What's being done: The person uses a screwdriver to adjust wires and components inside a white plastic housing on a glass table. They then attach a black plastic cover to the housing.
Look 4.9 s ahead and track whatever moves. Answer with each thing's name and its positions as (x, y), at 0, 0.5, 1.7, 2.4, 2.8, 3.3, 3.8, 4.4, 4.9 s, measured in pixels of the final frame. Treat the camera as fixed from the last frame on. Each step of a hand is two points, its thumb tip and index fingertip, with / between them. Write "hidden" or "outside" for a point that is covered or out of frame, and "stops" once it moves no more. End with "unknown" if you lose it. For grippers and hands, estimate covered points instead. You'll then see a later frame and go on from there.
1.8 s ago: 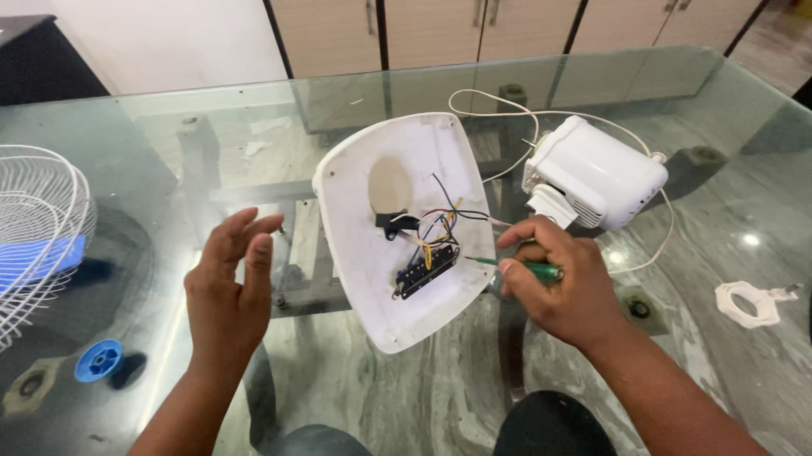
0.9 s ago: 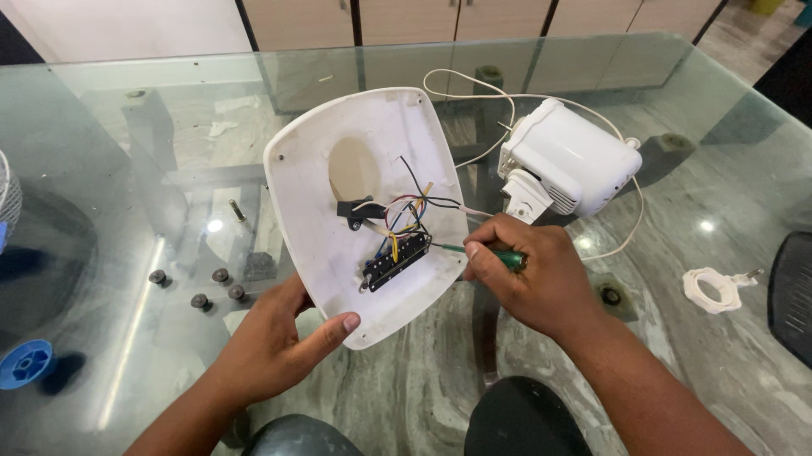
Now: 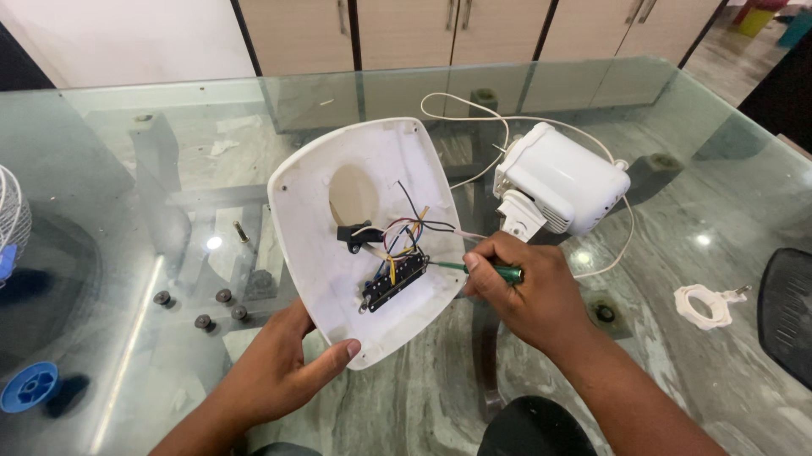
white plastic fan base housing: (367, 238) (370, 237) (375, 236) (355, 227) (352, 229) (340, 233) (358, 231) (369, 231) (362, 222)
left hand: (353, 344)/(355, 304) (352, 344)/(352, 308) (346, 343)/(352, 284) (343, 341)/(339, 293) (342, 340)/(339, 285) (336, 355)/(330, 283) (339, 353)/(339, 288) (336, 346)/(338, 287) (334, 345)/(342, 277)
right hand: (470, 256)/(473, 265) (471, 258)/(473, 267) (458, 281)/(474, 290) (471, 283)/(473, 269) (464, 278)/(469, 273) (463, 286)/(477, 277) (461, 275)/(468, 274) (462, 290)/(467, 275) (451, 285)/(474, 267)

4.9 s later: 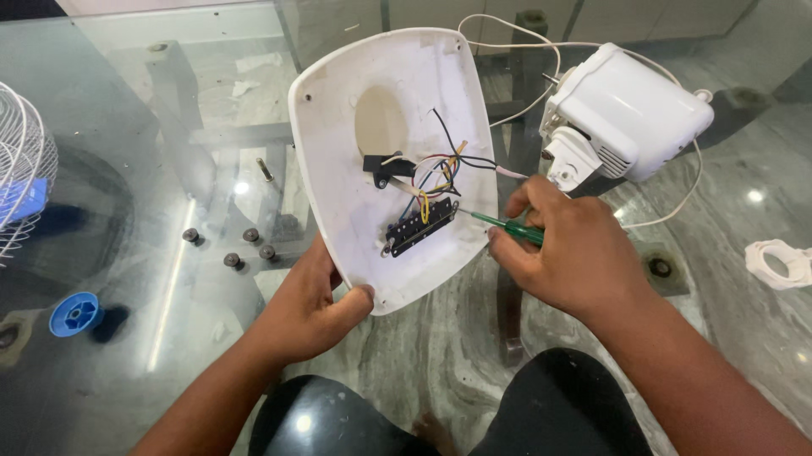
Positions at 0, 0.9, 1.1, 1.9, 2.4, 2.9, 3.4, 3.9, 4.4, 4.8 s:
white plastic fan base housing: (393, 165) (394, 184) (395, 169) (388, 171) stops
green screwdriver: (507, 227) (514, 233) (517, 217) (516, 217) (522, 223) (521, 216) (516, 219) (514, 220) (514, 221) (511, 226)
left hand: (363, 292)/(371, 223) (360, 300)/(371, 235) (369, 291)/(370, 224) (372, 286)/(371, 251) (368, 294)/(373, 247) (364, 293)/(366, 254) stops
right hand: (491, 235)/(517, 217) (492, 240)/(512, 222) (508, 224)/(520, 206) (504, 226)/(506, 207) (507, 226)/(513, 214) (505, 216)/(515, 220) (502, 212)/(511, 222) (503, 236)/(520, 206) (499, 231)/(503, 201) (497, 239)/(500, 215)

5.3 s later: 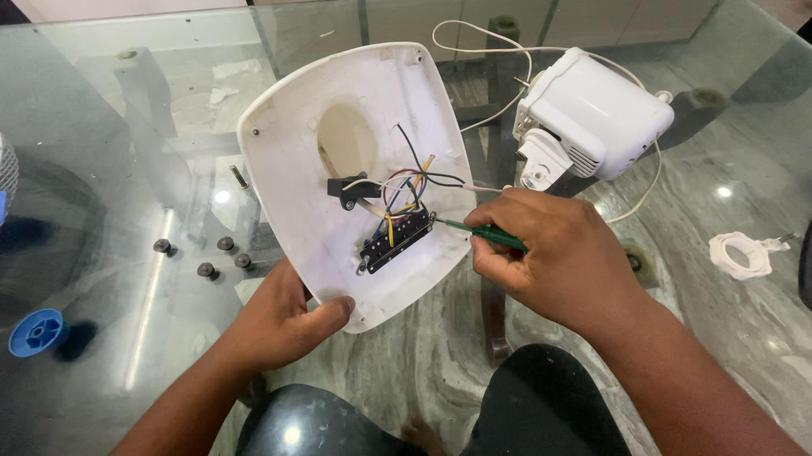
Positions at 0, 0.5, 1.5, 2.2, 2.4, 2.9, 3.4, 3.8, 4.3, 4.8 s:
left hand: (343, 306)/(349, 271) (336, 308)/(347, 265) (331, 308)/(344, 256) (334, 307)/(348, 258) (334, 306)/(348, 252) (332, 311)/(350, 256) (332, 301)/(345, 247) (330, 306)/(352, 250) (336, 302)/(344, 241) (335, 301)/(343, 244)
right hand: (474, 249)/(474, 227) (466, 225)/(477, 225) (465, 253)/(476, 222) (470, 224)/(490, 232) (469, 241)/(487, 218) (470, 228)/(481, 226) (475, 236)/(485, 221) (464, 239)/(476, 227) (466, 238)/(468, 216) (465, 221)/(481, 219)

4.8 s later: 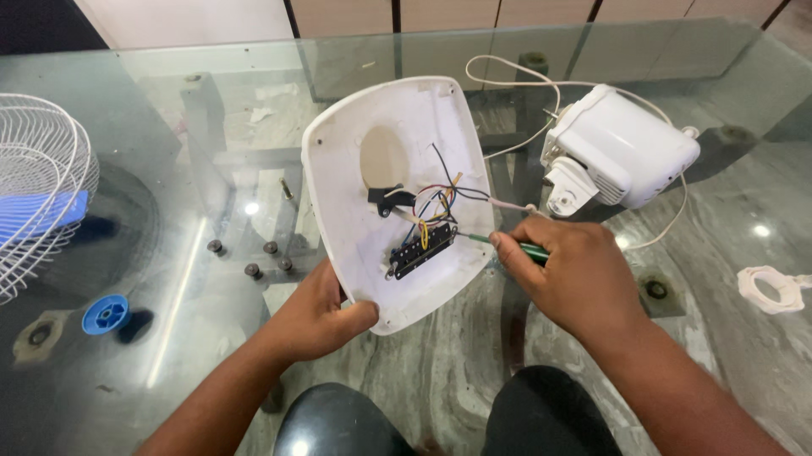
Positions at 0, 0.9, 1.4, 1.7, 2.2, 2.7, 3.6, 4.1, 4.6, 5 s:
white plastic fan base housing: (400, 200) (402, 201) (403, 202) (398, 200) (403, 185) (397, 184) (401, 192) (398, 203) (401, 197) (404, 192)
green screwdriver: (505, 244) (506, 245) (500, 245) (498, 246) (488, 256) (476, 261) (474, 260) (491, 239) (486, 252) (472, 272)
left hand: (368, 310)/(377, 258) (370, 308)/(382, 262) (369, 306)/(381, 253) (369, 303)/(377, 251) (381, 273)/(349, 198) (359, 286)/(347, 213) (356, 290)/(350, 208) (353, 293)/(351, 211) (355, 295)/(349, 205) (364, 291)/(359, 217)
right hand: (495, 241)/(510, 241) (496, 259)/(511, 239) (489, 240)/(502, 251) (488, 245)/(503, 247) (475, 256)/(483, 253) (467, 274)/(482, 263) (469, 275)/(480, 267) (475, 248)/(496, 240) (474, 264)/(488, 247) (465, 284)/(467, 261)

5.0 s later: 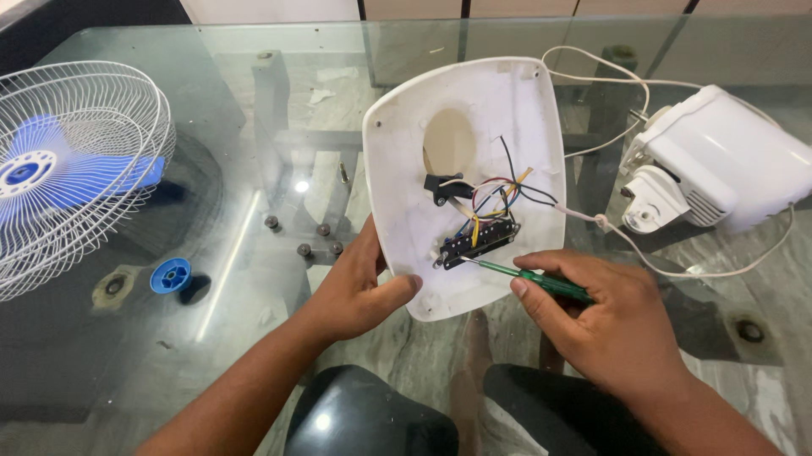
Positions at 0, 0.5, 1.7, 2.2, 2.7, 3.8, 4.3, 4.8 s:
white plastic fan base housing: (464, 186) (471, 182) (481, 190) (478, 185) (474, 192) (459, 182) stops
green screwdriver: (529, 277) (511, 294) (508, 306) (505, 292) (505, 295) (525, 272) (542, 263) (549, 261)
left hand: (413, 283)/(415, 208) (429, 278)/(420, 220) (431, 293)/(430, 217) (428, 293)/(423, 219) (424, 283)/(420, 211) (413, 266)/(410, 211) (410, 272)/(410, 220) (409, 278)/(409, 225)
right hand: (520, 289)/(524, 265) (497, 303)/(504, 278) (496, 315)/(501, 288) (496, 293)/(515, 299) (492, 306)/(500, 281) (512, 269)/(512, 252) (530, 268)/(530, 246) (536, 266)/(536, 243)

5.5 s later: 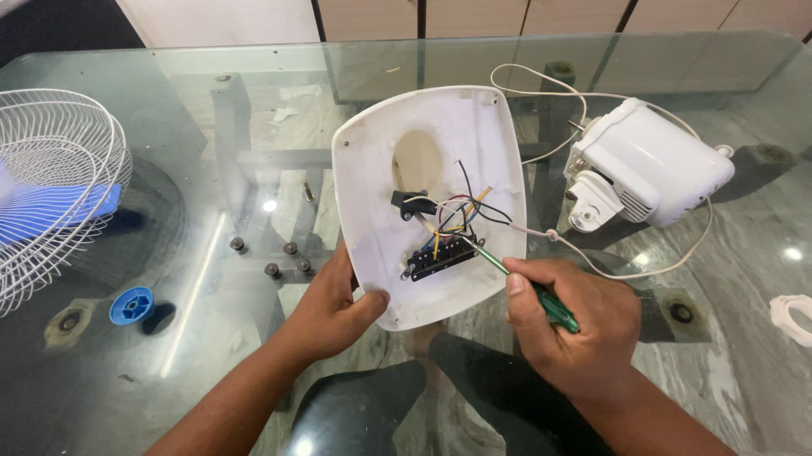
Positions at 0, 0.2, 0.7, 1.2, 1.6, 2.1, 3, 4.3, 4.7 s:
green screwdriver: (523, 282) (509, 292) (499, 280) (507, 301) (496, 297) (493, 305) (478, 304) (519, 294) (504, 284)
left hand: (379, 295)/(383, 231) (379, 297)/(383, 232) (377, 298)/(381, 236) (386, 300)/(389, 236) (400, 305)/(393, 234) (401, 307)/(394, 234) (408, 312)/(399, 240) (393, 304)/(386, 244) (388, 304)/(380, 247)
right hand: (514, 271)/(512, 262) (499, 281)/(502, 271) (485, 276)/(488, 262) (496, 287)/(499, 277) (484, 286)/(484, 275) (482, 296)/(484, 286) (466, 301)/(470, 288) (506, 284)/(511, 279) (488, 278)/(494, 270)

